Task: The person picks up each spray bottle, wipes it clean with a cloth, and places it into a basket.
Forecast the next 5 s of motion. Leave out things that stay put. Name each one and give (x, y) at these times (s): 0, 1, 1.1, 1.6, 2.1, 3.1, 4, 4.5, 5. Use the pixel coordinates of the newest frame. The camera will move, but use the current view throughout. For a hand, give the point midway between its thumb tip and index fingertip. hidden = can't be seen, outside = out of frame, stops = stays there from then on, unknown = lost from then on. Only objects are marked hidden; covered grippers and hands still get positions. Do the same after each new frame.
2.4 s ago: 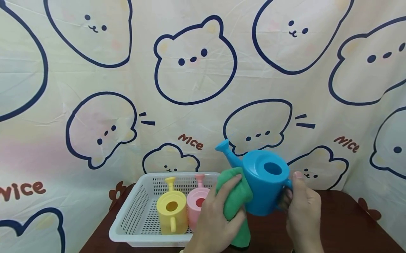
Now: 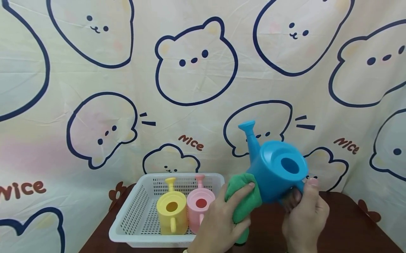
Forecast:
blue watering can: (277, 171) (266, 179) (266, 179) (270, 176) (276, 171) (276, 167) (265, 168) (261, 173) (262, 174)
green cloth: (244, 199) (242, 197) (243, 198) (247, 201) (250, 203) (252, 204) (249, 201) (245, 199) (245, 199)
left hand: (250, 199) (249, 198) (250, 199) (255, 203) (258, 207) (260, 208) (256, 203) (252, 198) (252, 199)
right hand: (300, 190) (280, 189) (280, 189) (282, 188) (287, 187) (287, 186) (272, 185) (268, 187) (271, 187)

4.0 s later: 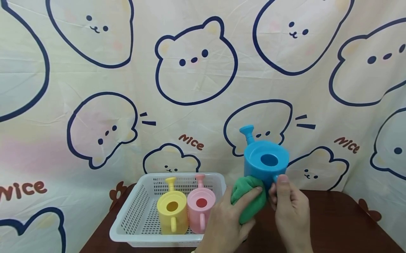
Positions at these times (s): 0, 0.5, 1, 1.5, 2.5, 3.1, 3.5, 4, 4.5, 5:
blue watering can: (265, 167) (261, 172) (262, 173) (272, 167) (278, 168) (279, 166) (277, 165) (277, 167) (279, 168) (283, 169)
green cloth: (249, 200) (245, 198) (245, 198) (249, 200) (243, 198) (244, 199) (251, 203) (244, 199) (239, 196) (237, 194)
left hand: (256, 202) (252, 198) (252, 198) (257, 202) (248, 196) (249, 199) (257, 206) (250, 198) (244, 194) (243, 192)
right hand: (272, 185) (268, 186) (272, 186) (288, 184) (309, 184) stops

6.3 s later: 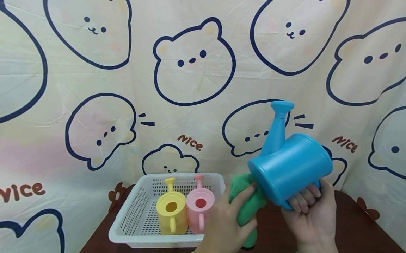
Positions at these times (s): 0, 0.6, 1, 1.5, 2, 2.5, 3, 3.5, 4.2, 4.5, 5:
blue watering can: (291, 169) (288, 168) (289, 167) (285, 171) (283, 171) (269, 178) (267, 181) (270, 179) (272, 180) (271, 183) (264, 193)
green cloth: (248, 202) (253, 206) (253, 207) (246, 201) (245, 200) (246, 200) (247, 202) (250, 205) (242, 201) (239, 200) (233, 197)
left hand: (253, 199) (258, 204) (258, 208) (251, 201) (251, 199) (252, 199) (253, 201) (255, 203) (247, 198) (244, 196) (238, 194)
right hand: (312, 185) (310, 185) (313, 184) (319, 184) (313, 185) (289, 188) (279, 191) (276, 196) (278, 198) (275, 201) (266, 208)

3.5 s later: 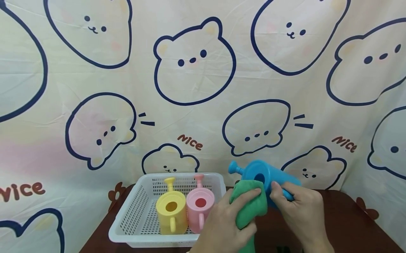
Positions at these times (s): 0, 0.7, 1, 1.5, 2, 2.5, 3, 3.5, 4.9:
blue watering can: (270, 179) (272, 180) (271, 183) (264, 193) (262, 197) (262, 195) (263, 197) (267, 192) (268, 193)
green cloth: (250, 204) (242, 201) (239, 199) (233, 196) (237, 197) (236, 198) (240, 201) (247, 211) (233, 199)
left hand: (255, 203) (248, 198) (244, 196) (238, 194) (239, 194) (240, 196) (244, 200) (253, 209) (237, 195)
right hand: (276, 196) (278, 198) (275, 201) (266, 208) (266, 207) (265, 206) (267, 205) (272, 202) (284, 202)

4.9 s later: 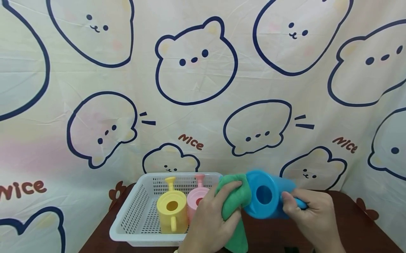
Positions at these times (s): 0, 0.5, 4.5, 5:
blue watering can: (269, 193) (272, 183) hidden hidden
green cloth: (235, 199) (239, 199) (241, 214) (236, 215)
left hand: (239, 195) (242, 195) (248, 211) (248, 211)
right hand: (285, 202) (293, 192) unknown

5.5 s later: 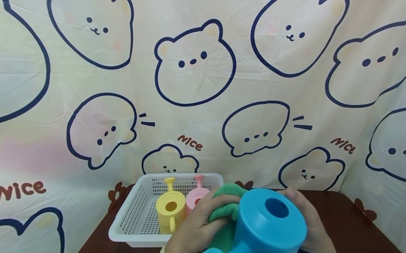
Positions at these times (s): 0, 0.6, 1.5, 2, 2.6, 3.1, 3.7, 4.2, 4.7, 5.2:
blue watering can: hidden (248, 237) (290, 220) (279, 181) (157, 184) (136, 194) (144, 188) (146, 187) (152, 195) (153, 222)
green cloth: (227, 210) (228, 206) (236, 212) (209, 208) (54, 201) (58, 199) (72, 192) (78, 190) (88, 188) (124, 180)
left hand: (236, 207) (232, 210) (245, 226) (213, 194) (40, 189) (46, 187) (60, 180) (67, 177) (79, 175) (121, 165)

